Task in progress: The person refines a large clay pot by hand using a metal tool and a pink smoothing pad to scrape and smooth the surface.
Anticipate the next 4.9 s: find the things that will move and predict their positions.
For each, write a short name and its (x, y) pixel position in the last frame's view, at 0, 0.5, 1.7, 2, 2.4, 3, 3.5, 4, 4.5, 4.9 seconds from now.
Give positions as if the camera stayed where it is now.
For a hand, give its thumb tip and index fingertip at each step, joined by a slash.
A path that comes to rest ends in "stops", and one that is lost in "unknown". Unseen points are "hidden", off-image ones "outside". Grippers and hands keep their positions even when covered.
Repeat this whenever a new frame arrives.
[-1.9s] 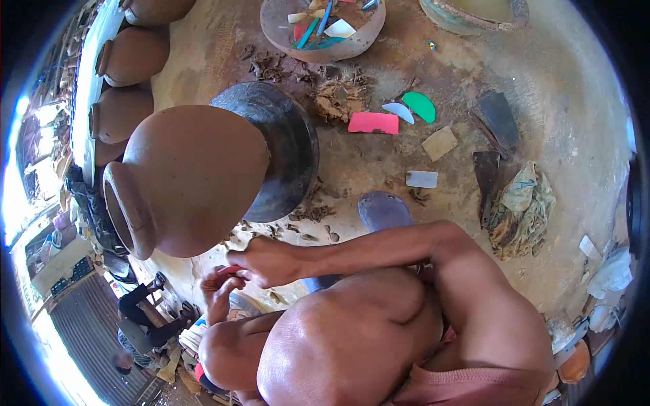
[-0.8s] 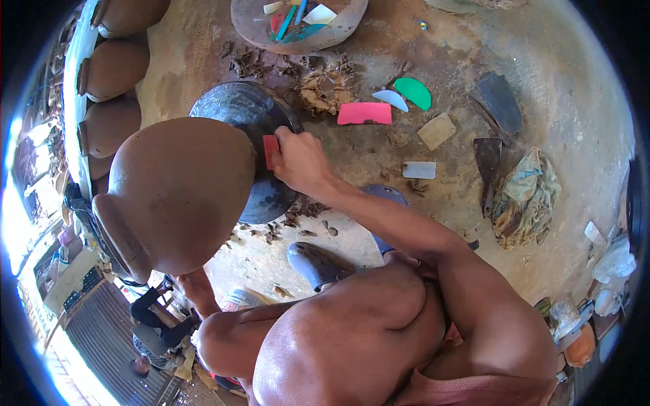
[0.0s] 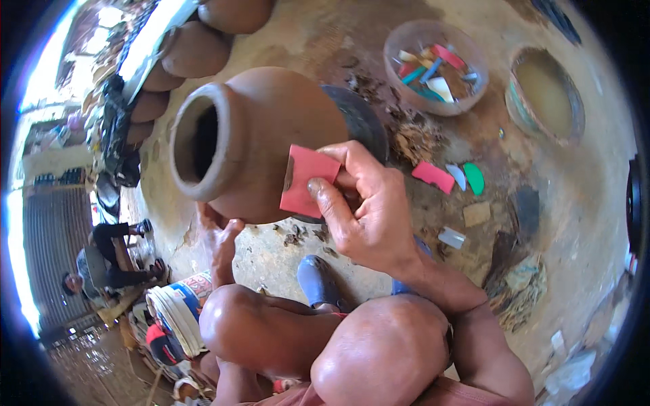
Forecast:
large brown clay pot: (259, 142) (259, 142) (259, 142) (259, 142) (250, 154) (239, 151) (233, 150) (214, 148) (211, 146) (198, 145)
pink square scraper pad: (309, 181) (285, 155) (330, 9) (186, 63) (226, 113) (221, 116) (210, 133) (207, 145) (214, 151) (227, 174)
left hand: (231, 218)/(197, 181) (270, 217)/(228, 142) (198, 227)/(183, 202) (115, 236)/(99, 222) (229, 177)/(209, 162) (230, 169)/(212, 150) (210, 160)/(210, 136) (198, 115)/(219, 97) (227, 79)/(249, 55) (198, 92)/(218, 74)
right hand: (321, 179)/(320, 160) (289, 148)/(287, 135) outside (185, 64)/(183, 45) (223, 113)/(234, 103) (226, 122)/(228, 118) (221, 139)/(213, 133) (222, 141)/(208, 140) (229, 141)/(216, 145) (241, 142)/(222, 154)

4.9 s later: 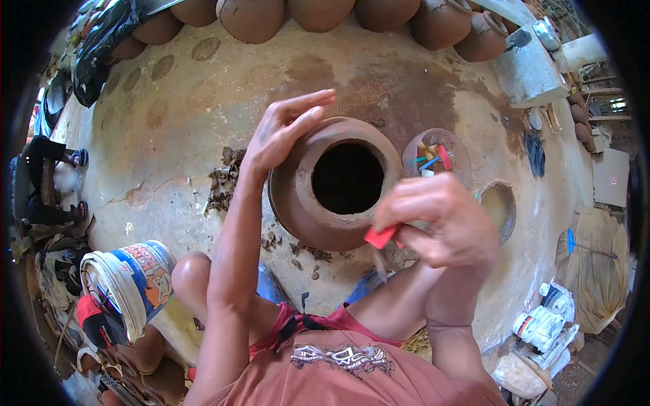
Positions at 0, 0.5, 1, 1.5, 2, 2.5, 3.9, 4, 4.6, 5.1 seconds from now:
large brown clay pot: (337, 184) (337, 184) (324, 181) (329, 181) (335, 182) (334, 188) (332, 190) (332, 189) (341, 188) (342, 189)
pink square scraper pad: (383, 235) (357, 155) (339, 151) (331, 159) (323, 170) (319, 183) (347, 158) (347, 155) (316, 174) (309, 192)
left hand: (323, 110)/(330, 95) (301, 169)/(293, 137) (311, 180)/(302, 149) (311, 178)/(304, 149) (311, 168)/(314, 140) (324, 146)/(336, 128) (278, 187)/(251, 161) (308, 200)/(283, 169) (303, 193)/(296, 159) (309, 161)/(320, 132)
right hand: (406, 225)/(388, 223) (363, 160)/(365, 151) (339, 160)/(341, 152) (335, 167)/(333, 159) (332, 175)/(331, 173) (337, 187)/(325, 180) (352, 164)/(358, 160) (347, 165)/(353, 159) (333, 184)/(322, 174) (331, 199)/(321, 193)

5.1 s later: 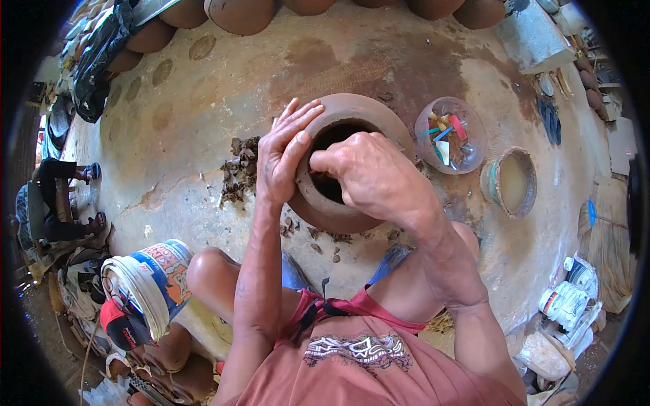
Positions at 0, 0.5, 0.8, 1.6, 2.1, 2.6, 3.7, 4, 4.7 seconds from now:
pink square scraper pad: (314, 170) (334, 129) (330, 120) hidden hidden (321, 181) (316, 130) (310, 147) (314, 164)
left hand: (310, 137)/(320, 107) (271, 144)/(282, 117) (293, 159)/(290, 125) (294, 158)/(300, 124) (291, 153)/(300, 120) (286, 135)/(300, 107) (297, 169)/(290, 140) (291, 157)/(294, 129) (292, 109)/(310, 96)
right hand: (338, 174)/(327, 169) (346, 149)/(345, 131) (340, 137)/(337, 129) (328, 160)/(328, 153) (324, 168)/(323, 159) (344, 175)/(332, 172) (322, 140)/(323, 132) (321, 152)/(317, 146) (330, 165)/(326, 160)

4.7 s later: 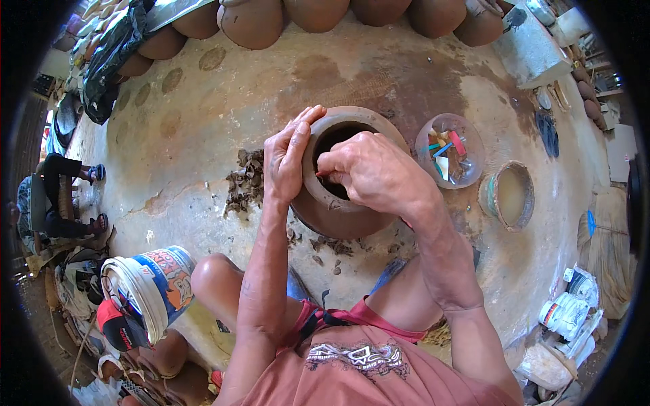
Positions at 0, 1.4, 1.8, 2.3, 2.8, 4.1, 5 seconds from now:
pink square scraper pad: (321, 175) (313, 158) (322, 163) (350, 165) (378, 130) (327, 153) (324, 170)
left hand: (302, 122)/(318, 111) (296, 150)/(300, 129) (306, 135)/(313, 116) (300, 135)/(295, 104) (247, 158)/(230, 146) (312, 167)/(305, 140) (315, 140)/(324, 117)
right hand: (336, 175)/(332, 171) (331, 164)/(319, 155) (339, 168)/(326, 162) (358, 169)/(347, 163) (381, 130)/(377, 125) (333, 158)/(328, 150) (338, 175)/(338, 171)

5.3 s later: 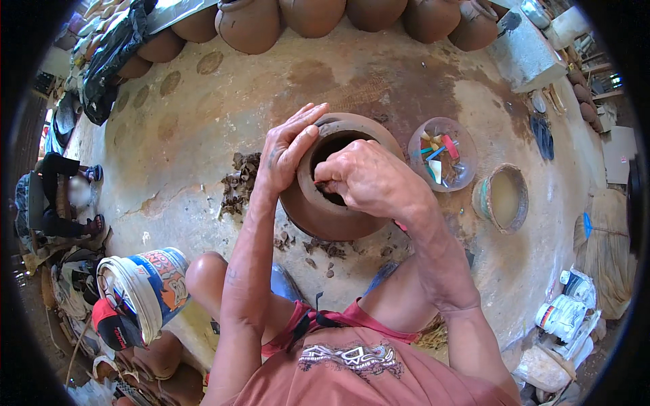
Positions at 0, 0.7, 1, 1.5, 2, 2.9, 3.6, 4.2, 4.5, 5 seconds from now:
pink square scraper pad: (320, 184) (320, 150) (315, 166) (314, 182) (325, 150) (311, 186) (319, 151) (309, 173) (319, 185) (308, 173)
left hand: (316, 129)/(324, 109) (298, 164)/(303, 140) (299, 157)/(306, 135) (301, 142)/(314, 126) (281, 155)/(293, 134) (294, 150)/(305, 127) (269, 154)/(286, 133) (284, 154)/(301, 130) (286, 148)/(306, 128) (291, 140)/(311, 124)
right hand: (333, 187)/(329, 181) (328, 162)/(327, 156) (327, 173)/(327, 171) (328, 187)/(326, 183) (333, 157)/(330, 151) (328, 190)/(323, 185) (329, 160)/(324, 153) (323, 178)/(320, 176) (336, 179)/(326, 176) (326, 181)/(317, 174)

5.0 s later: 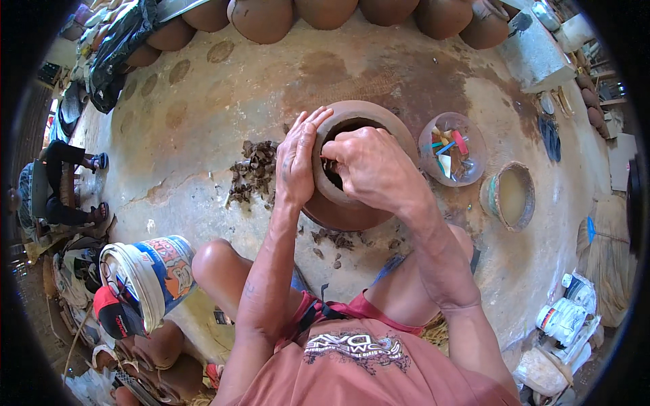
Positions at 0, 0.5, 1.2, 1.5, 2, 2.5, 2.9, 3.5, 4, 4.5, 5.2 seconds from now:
pink square scraper pad: (325, 158) (326, 165) (434, 111) (438, 97) (419, 108) (403, 100) (403, 99) (351, 132) (335, 138) (330, 161) (345, 117)
left hand: (309, 125)/(328, 111) (320, 113)/(337, 105) (321, 81)/(333, 71) (263, 94)/(278, 70) (274, 112)/(297, 75) (289, 119)/(302, 72) (288, 123)/(299, 70) (308, 169)/(295, 141) (317, 161)/(311, 134) (310, 137)/(318, 118) (304, 134)/(302, 117)
right hand: (343, 167)/(333, 160) (343, 168)/(335, 163) (432, 111)/(434, 108) (425, 95)/(440, 95) (428, 102)/(414, 89) (418, 101)/(398, 80) (418, 100)/(397, 80) (351, 132)/(353, 129) (332, 143)/(332, 135) (335, 165)/(333, 159) (345, 123)/(348, 121)

